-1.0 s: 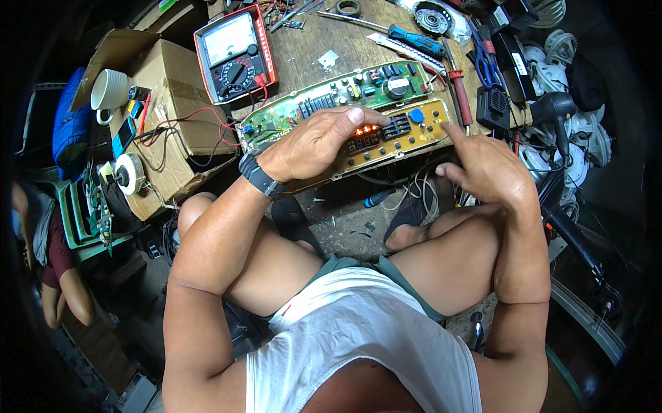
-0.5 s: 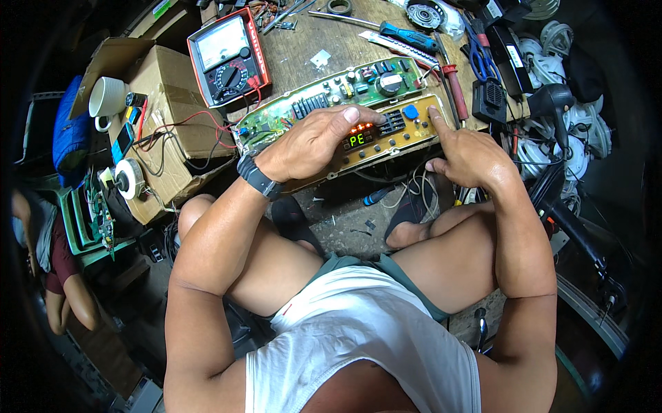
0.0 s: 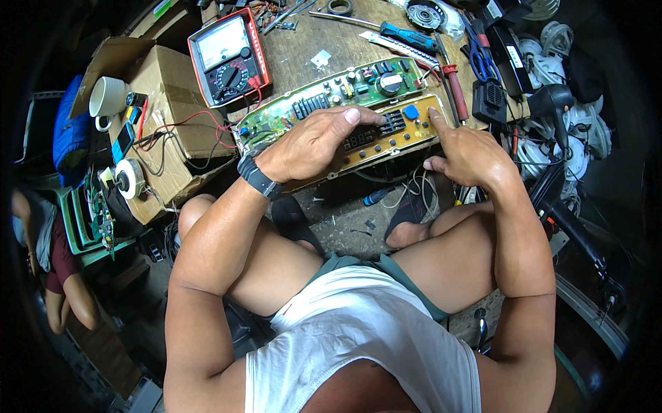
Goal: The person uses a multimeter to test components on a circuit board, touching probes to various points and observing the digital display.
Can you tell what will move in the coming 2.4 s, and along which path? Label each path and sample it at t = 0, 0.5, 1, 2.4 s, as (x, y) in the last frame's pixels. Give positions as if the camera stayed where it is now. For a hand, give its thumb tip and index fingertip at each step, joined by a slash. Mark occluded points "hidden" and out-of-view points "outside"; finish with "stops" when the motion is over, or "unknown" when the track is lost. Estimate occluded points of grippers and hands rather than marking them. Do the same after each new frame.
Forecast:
right hand: (432, 166)/(440, 113) (431, 162)/(438, 112) (428, 169)/(434, 125) (385, 223)/(356, 161)

